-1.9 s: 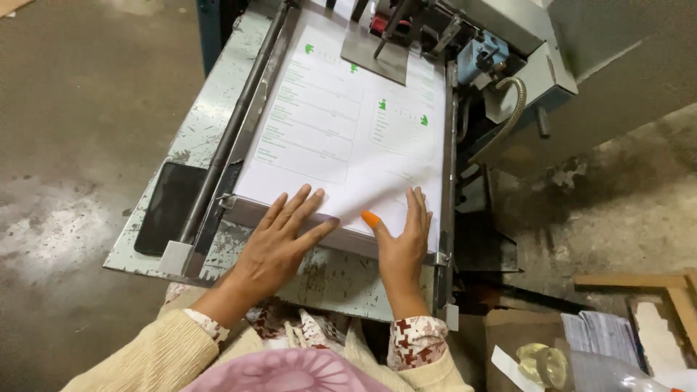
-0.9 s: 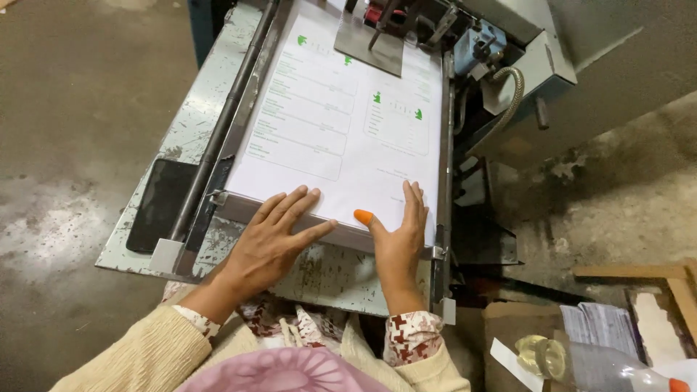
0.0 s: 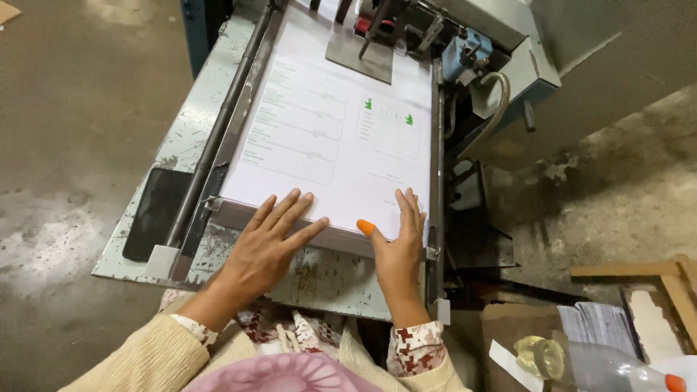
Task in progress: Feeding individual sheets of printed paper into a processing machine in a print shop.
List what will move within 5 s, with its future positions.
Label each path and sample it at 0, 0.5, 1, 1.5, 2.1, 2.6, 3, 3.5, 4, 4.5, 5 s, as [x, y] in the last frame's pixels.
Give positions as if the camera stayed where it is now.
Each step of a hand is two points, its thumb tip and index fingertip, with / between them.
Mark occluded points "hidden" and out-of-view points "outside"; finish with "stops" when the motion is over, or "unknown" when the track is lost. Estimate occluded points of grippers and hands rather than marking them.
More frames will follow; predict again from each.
left hand: [289, 239]/[328, 220] [298, 246]/[333, 228] [288, 243]/[331, 222] [288, 247]/[335, 227] [293, 242]/[335, 227] [292, 243]/[329, 226] [291, 246]/[332, 223] [303, 250]/[343, 227] [306, 250]/[349, 222] [308, 251]/[352, 225] [312, 251]/[354, 228]
right hand: [357, 222]/[398, 190] [353, 214]/[395, 186] [353, 213]/[386, 189] [351, 218]/[395, 188] [349, 213]/[385, 189] [415, 245]/[410, 199] [416, 243]/[406, 202] [415, 226]/[412, 201] [422, 239]/[408, 205] [426, 231]/[415, 206] [420, 230]/[414, 205]

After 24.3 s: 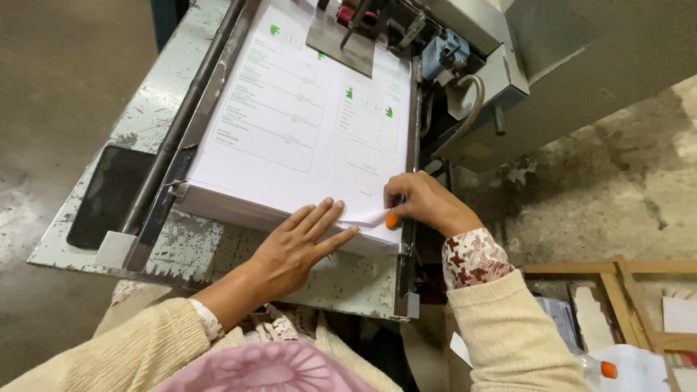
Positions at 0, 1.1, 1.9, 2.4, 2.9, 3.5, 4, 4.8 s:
right hand: [388, 222]/[390, 208] [393, 229]/[395, 209] [390, 234]/[394, 207] [392, 236]/[394, 207] [390, 223]/[393, 208] [390, 235]/[392, 206] [393, 223]/[396, 208] [389, 223]/[395, 207]

